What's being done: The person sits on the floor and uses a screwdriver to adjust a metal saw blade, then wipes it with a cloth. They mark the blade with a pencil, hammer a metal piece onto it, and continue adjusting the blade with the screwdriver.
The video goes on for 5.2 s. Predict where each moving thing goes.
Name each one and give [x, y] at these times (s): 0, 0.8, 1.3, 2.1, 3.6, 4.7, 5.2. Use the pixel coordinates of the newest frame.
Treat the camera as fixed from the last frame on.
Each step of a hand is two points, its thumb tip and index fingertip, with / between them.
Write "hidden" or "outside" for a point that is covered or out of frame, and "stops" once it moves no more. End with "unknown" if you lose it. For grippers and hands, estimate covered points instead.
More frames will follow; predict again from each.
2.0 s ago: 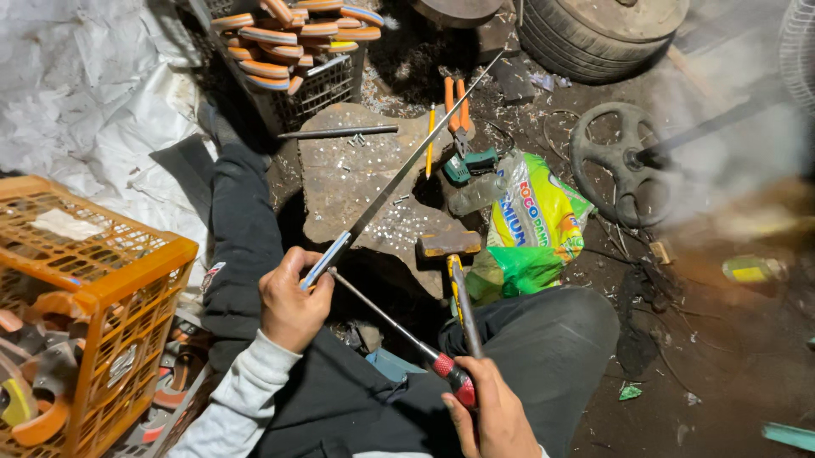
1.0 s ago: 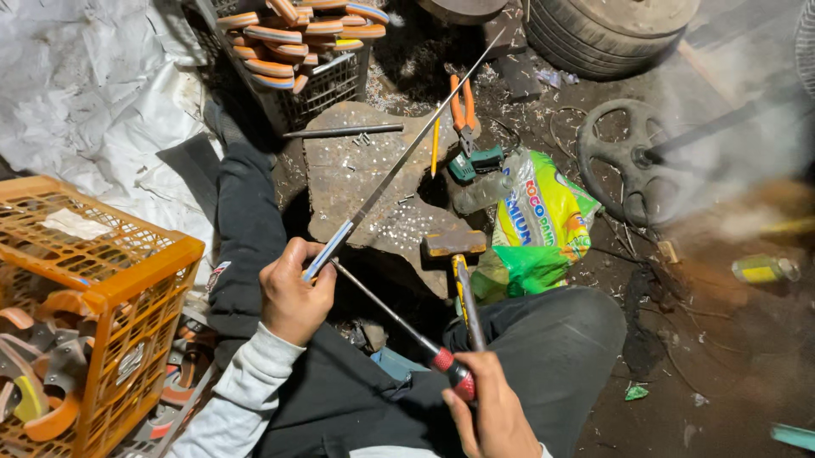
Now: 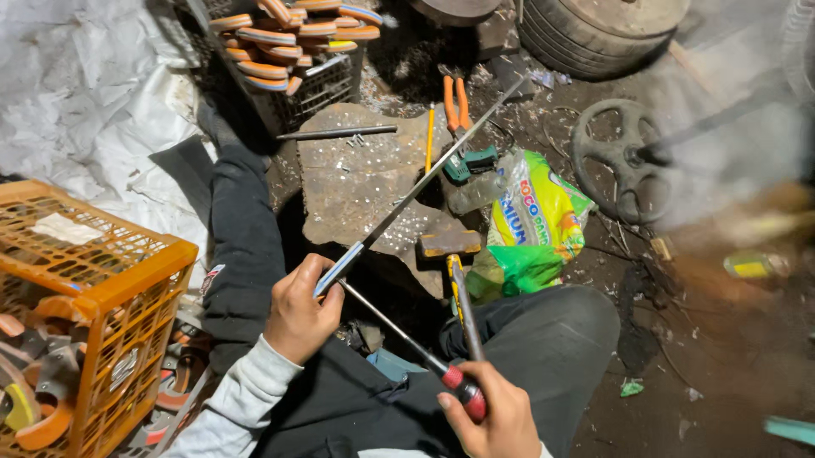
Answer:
hand saw with orange and blue handle: [392, 216] [400, 224] [393, 223] [376, 211] [356, 209] [238, 7] [324, 58]
red and black screwdriver: [423, 352] [418, 370] [412, 362] [440, 352] [453, 334] [466, 301] [417, 240]
left hand: [335, 282]/[330, 271] [341, 286]/[342, 272] [338, 285]/[332, 276] [314, 279]/[300, 266] [305, 238]/[333, 259] outside [341, 95]/[316, 61]
right hand: [454, 400]/[469, 385] [443, 403]/[445, 400] [442, 407]/[444, 378] [475, 378]/[468, 377] [478, 373]/[473, 358] [485, 328]/[486, 315] [428, 276]/[436, 249]

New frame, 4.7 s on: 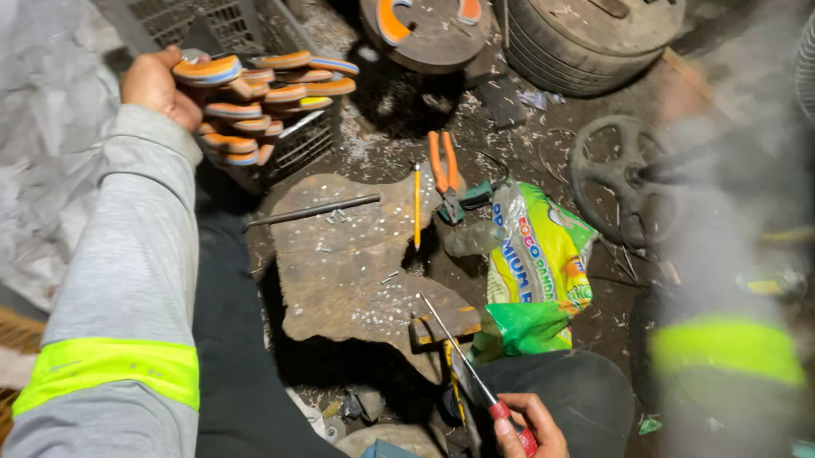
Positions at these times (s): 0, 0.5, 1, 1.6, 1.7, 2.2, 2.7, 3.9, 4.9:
hand saw with orange and blue handle: [208, 70] [297, 146] [300, 111] [323, 125] [347, 183] [406, 335] [426, 416] [266, 64] [266, 64]
red and black screwdriver: [478, 379] [417, 335] [385, 281] stops
left hand: [173, 47]/[179, 47] [315, 200]/[281, 168] [316, 212]/[282, 217] [320, 257]/[279, 269] [332, 324]/[288, 318] outside/[343, 446] outside [227, 107]/[243, 110] [215, 276]/[212, 271]
right hand: [500, 419]/[501, 401] [431, 390]/[438, 357] [415, 328]/[402, 295] [378, 324]/[393, 290] [400, 276]/[409, 255] [452, 281]/[422, 324] [478, 362]/[458, 403] [489, 317]/[479, 320] [469, 323]/[473, 321]

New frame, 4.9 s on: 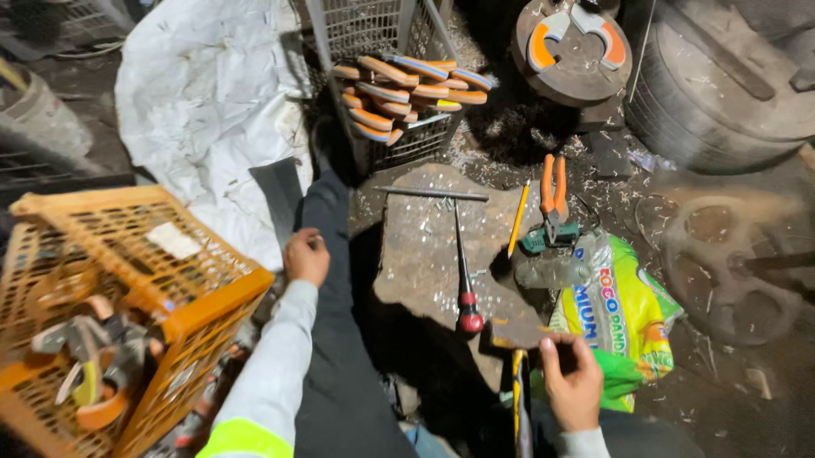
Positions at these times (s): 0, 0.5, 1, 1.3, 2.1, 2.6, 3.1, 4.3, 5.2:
bare tapered saw blade: hidden [285, 191] [271, 187] [270, 157] [345, 360] [356, 329] [317, 364] [367, 305] [390, 270]
gray wiping cloth: hidden hidden hidden hidden hidden hidden [390, 349] [401, 379] [396, 392]
left hand: [318, 236]/[316, 232] [298, 218]/[289, 218] [287, 216]/[276, 219] [274, 177]/[255, 175] [320, 340]/[354, 342] [328, 338]/[363, 336] [317, 357]/[339, 338] [351, 379]/[349, 358] [369, 322]/[395, 313]
right hand: [546, 343]/[549, 343] [532, 359]/[535, 359] unknown

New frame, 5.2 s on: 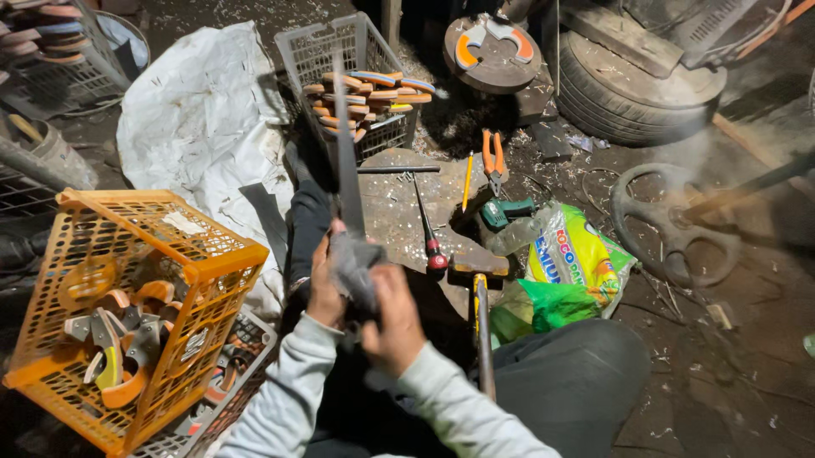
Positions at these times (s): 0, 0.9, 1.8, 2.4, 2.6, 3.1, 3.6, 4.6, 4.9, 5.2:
bare tapered saw blade: [349, 204] [407, 264] [369, 231] [327, 236] [327, 219] [324, 219] [353, 270] [374, 245] [378, 245] [358, 259]
gray wiping cloth: [358, 271] [383, 269] [351, 306] [369, 343] [432, 303] [394, 328] [353, 344] [360, 296] [356, 314] [424, 258]
left hand: [338, 244]/[358, 240] [380, 299]/[400, 317] [353, 304]/[350, 287] [321, 261]/[339, 269] [330, 249]/[351, 247] [316, 243]/[345, 236] [335, 265]/[362, 259] [349, 274]/[384, 262] [353, 291]/[380, 270] [344, 284]/[362, 261]
right hand: [378, 299]/[386, 255] [403, 294]/[406, 260] [367, 335]/[367, 293] [393, 366]/[389, 331] [416, 329]/[423, 291] [396, 326]/[390, 306] [380, 366]/[374, 336] [373, 343]/[375, 293] [378, 345]/[378, 304] [434, 287]/[436, 251]

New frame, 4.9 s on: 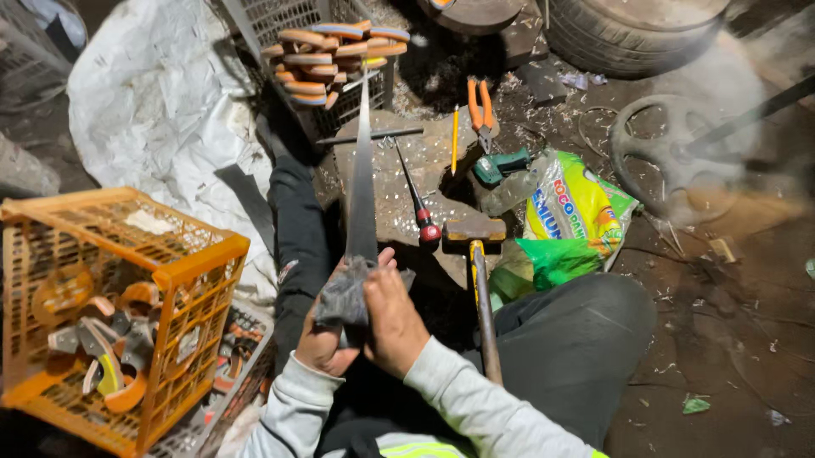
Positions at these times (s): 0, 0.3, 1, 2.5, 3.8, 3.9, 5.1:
bare tapered saw blade: [362, 223] [342, 240] [316, 217] [359, 331] [407, 352] [430, 372] [459, 349]
gray wiping cloth: [348, 296] [412, 232] [412, 288] [299, 367] [422, 367] [428, 371] hidden
left hand: [340, 274]/[367, 249] [330, 268]/[347, 242] [324, 271]/[327, 226] [311, 402]/[322, 375] [366, 391]/[387, 354] [390, 397]/[409, 367] [115, 327]/[116, 322]
right hand: [374, 325]/[369, 284] [426, 261]/[424, 223] [439, 318]/[430, 282] [330, 377]/[315, 354] [409, 366]/[408, 336] [427, 372]/[420, 340] [435, 365]/[444, 349]

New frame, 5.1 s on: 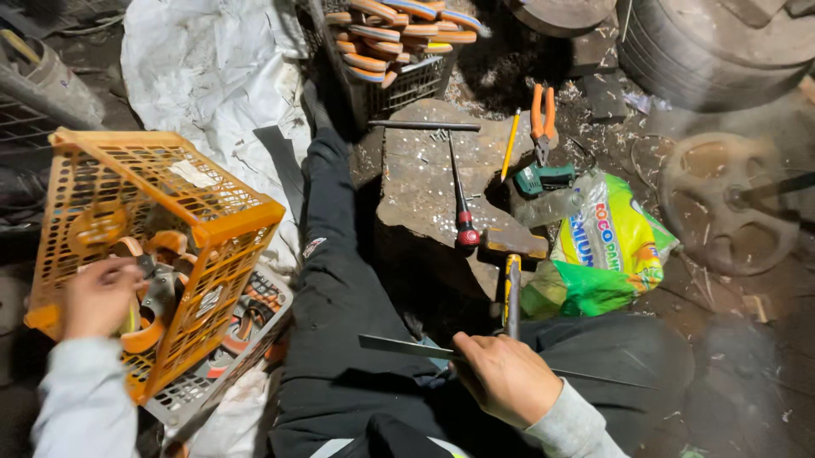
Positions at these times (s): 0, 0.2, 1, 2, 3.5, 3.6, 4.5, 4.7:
bare tapered saw blade: [484, 360] [474, 366] [514, 354] [533, 346] [549, 354] [548, 355] [569, 352] [567, 352]
orange and gray saw handle: hidden hidden [117, 257] [395, 293] [430, 339] [429, 341] [431, 346] [432, 347]
left hand: [136, 265]/[137, 261] [190, 254]/[189, 254] [125, 245]/[123, 237] [399, 285]/[414, 257] [427, 353]/[447, 315] [426, 353]/[444, 314] [427, 361]/[447, 318] [428, 361]/[449, 319]
right hand: [457, 371]/[468, 357] [442, 378]/[453, 362] [522, 375]/[508, 337] [502, 334]/[544, 343] [488, 344]/[518, 337] [490, 344]/[524, 343] [493, 346]/[529, 337] [495, 345]/[529, 333]

